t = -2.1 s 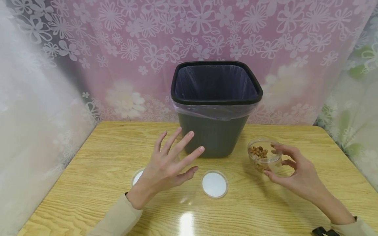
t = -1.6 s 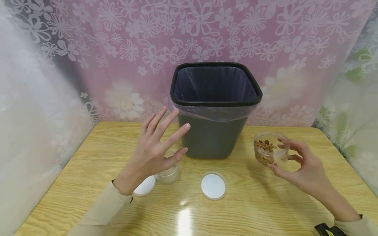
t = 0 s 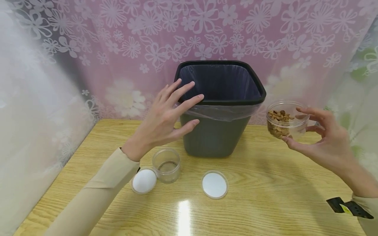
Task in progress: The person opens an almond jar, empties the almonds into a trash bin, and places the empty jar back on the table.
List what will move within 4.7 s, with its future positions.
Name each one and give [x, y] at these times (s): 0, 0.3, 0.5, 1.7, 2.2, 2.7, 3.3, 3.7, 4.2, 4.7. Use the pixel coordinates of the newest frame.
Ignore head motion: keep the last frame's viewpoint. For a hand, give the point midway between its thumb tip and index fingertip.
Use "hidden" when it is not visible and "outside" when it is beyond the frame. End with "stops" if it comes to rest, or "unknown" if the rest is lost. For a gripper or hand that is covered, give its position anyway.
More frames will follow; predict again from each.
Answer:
clear plastic jar: [287, 121] [292, 116] [293, 113] [296, 95] [291, 84] [286, 71] [276, 62] [269, 59] [262, 58] [261, 58]
bunch of almonds: [279, 122] [284, 118] [285, 115] [290, 96] [285, 86] [281, 74] [273, 67] [265, 68] [256, 69] [256, 66]
left hand: [203, 109] [209, 108] [212, 109] [216, 112] [217, 112] unknown
right hand: [295, 124] [301, 120] [302, 118] [309, 99] [299, 87] [292, 76] [279, 71] [272, 69] [265, 66] [262, 66]

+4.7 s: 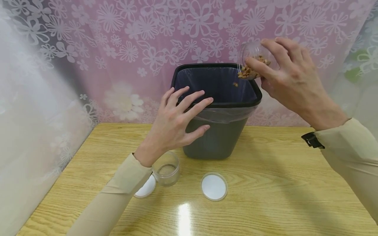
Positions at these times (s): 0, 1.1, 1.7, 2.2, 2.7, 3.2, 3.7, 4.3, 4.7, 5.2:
clear plastic jar: [256, 60] [254, 60] [254, 61] [252, 62] [250, 63] [246, 63] [241, 62] [245, 60] [248, 55] [237, 65]
bunch of almonds: [251, 69] [242, 77] [234, 85] hidden hidden hidden hidden hidden hidden hidden
right hand: [257, 68] [255, 70] [255, 71] [255, 73] [253, 73] [253, 75] [253, 72] [253, 73] [258, 70] [247, 75]

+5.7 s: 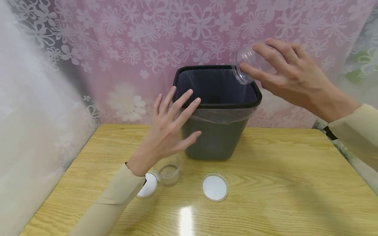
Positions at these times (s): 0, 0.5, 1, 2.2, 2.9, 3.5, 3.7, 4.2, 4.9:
clear plastic jar: [251, 64] [259, 69] [274, 80] [282, 115] [280, 127] [274, 135] [271, 138] [262, 149] [252, 162]
left hand: [204, 117] [191, 133] [189, 143] [187, 161] [187, 165] [188, 170] [188, 171] [187, 174] [186, 175]
right hand: [257, 72] [270, 78] [284, 92] [293, 126] [289, 138] [284, 147] [282, 151] [273, 159] [262, 168]

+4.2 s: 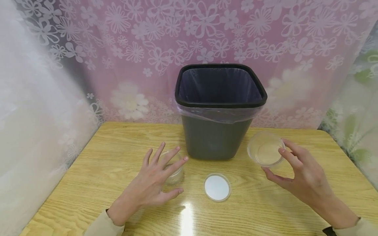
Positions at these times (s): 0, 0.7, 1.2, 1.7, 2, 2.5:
clear plastic jar: [267, 150] [255, 162] [251, 168] [248, 176] [246, 177] hidden
left hand: [190, 174] [188, 175] [183, 172] [175, 170] [170, 168] unknown
right hand: [278, 160] [266, 169] [261, 173] [256, 177] [255, 178] unknown

